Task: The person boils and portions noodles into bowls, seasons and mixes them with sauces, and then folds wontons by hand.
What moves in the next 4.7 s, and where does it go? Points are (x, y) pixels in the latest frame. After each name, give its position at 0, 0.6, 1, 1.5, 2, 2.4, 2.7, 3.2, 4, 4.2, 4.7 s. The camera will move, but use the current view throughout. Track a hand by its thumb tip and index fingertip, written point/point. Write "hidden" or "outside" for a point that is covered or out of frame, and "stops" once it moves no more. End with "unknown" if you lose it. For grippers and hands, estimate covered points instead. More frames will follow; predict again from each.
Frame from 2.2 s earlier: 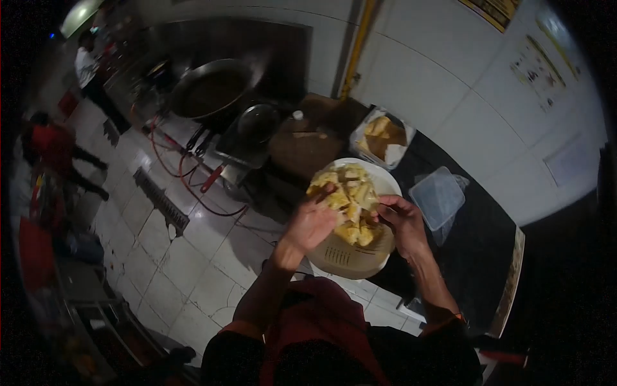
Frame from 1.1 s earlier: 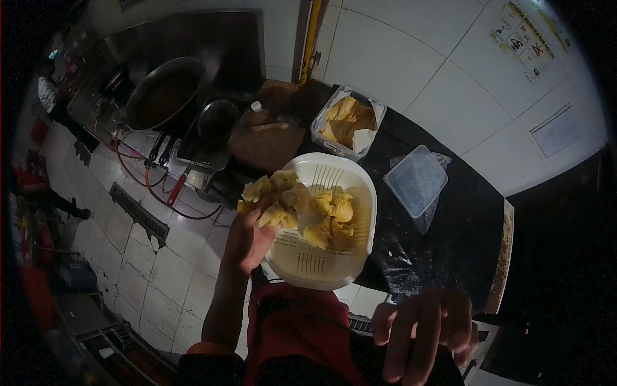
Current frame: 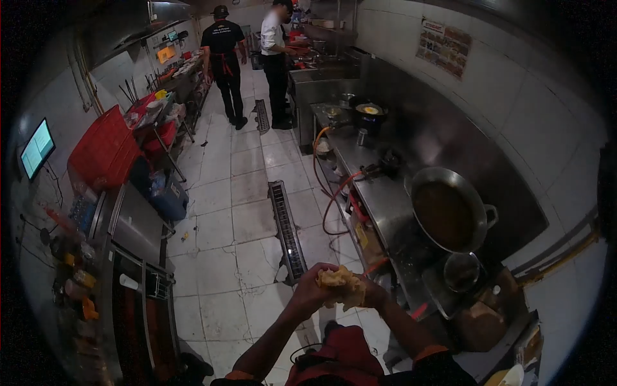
bunch of yellow wontons: (341, 287) (267, 125) (307, 92) (314, 77) (324, 91) hidden hidden hidden hidden hidden hidden
left hand: (345, 289)/(339, 271) (265, 116)/(263, 117) (292, 69)/(294, 72) (302, 44)/(305, 45) (301, 41)/(304, 42) (298, 45)/(304, 48) (305, 54)/(307, 56) (356, 98)/(362, 100) outside outside outside
right hand: (344, 297)/(333, 277) (278, 128)/(266, 129) (311, 91)/(308, 91) (316, 77)/(316, 77) (324, 90)/(326, 92) (308, 73)/(312, 74) (286, 107)/(289, 110) (324, 211)/(331, 217) unknown

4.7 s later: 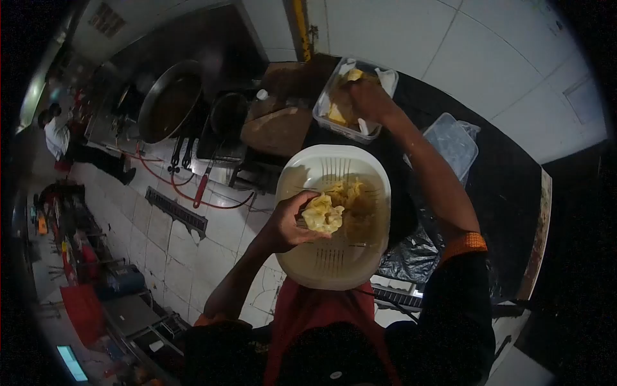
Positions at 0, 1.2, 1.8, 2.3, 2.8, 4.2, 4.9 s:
bunch of yellow wontons and wrapper strips: (322, 214) (285, 187) (320, 178) (324, 176) (321, 175) (274, 178) (307, 107)
left hand: (328, 238)/(325, 201) (288, 179)/(302, 167) (308, 162)/(335, 156) (316, 176)/(329, 157) (319, 175)/(328, 159) (266, 170)/(289, 163) (308, 97)/(318, 94)
right hand: (355, 104)/(349, 96) (364, 72)/(358, 68) (360, 154)/(364, 155) (338, 161)/(339, 170) (334, 167)/(339, 166) (345, 133)/(341, 119) (360, 72)/(350, 73)

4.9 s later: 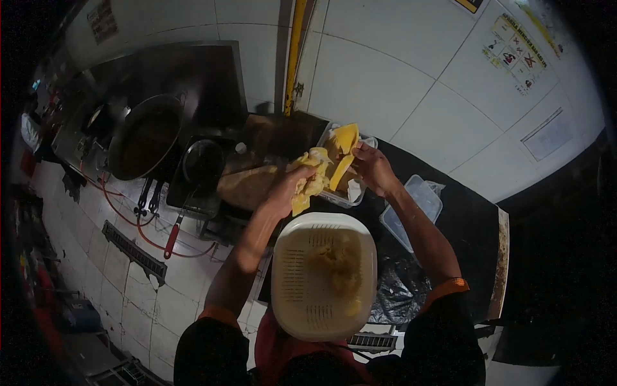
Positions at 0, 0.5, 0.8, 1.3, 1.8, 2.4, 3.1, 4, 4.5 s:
bunch of yellow wontons and wrapper strips: (308, 177) (332, 162) (319, 163) (317, 159) (317, 173) (328, 232) (259, 248) (51, 233) (35, 206)
left hand: (312, 168)/(318, 164) (336, 163)/(339, 157) (322, 159)/(327, 151) (316, 151)/(332, 138) (321, 162)/(329, 157) (341, 233)/(344, 208) (252, 252)/(258, 235) (50, 238)/(54, 229) (34, 207)/(37, 204)
right hand: (357, 146)/(347, 145) (350, 160)/(356, 154) (359, 149)/(368, 143) (340, 147)/(338, 144) (374, 162)/(371, 159) (341, 206)/(340, 205) (283, 260)/(271, 252) (52, 232)/(47, 233) (40, 208)/(35, 206)

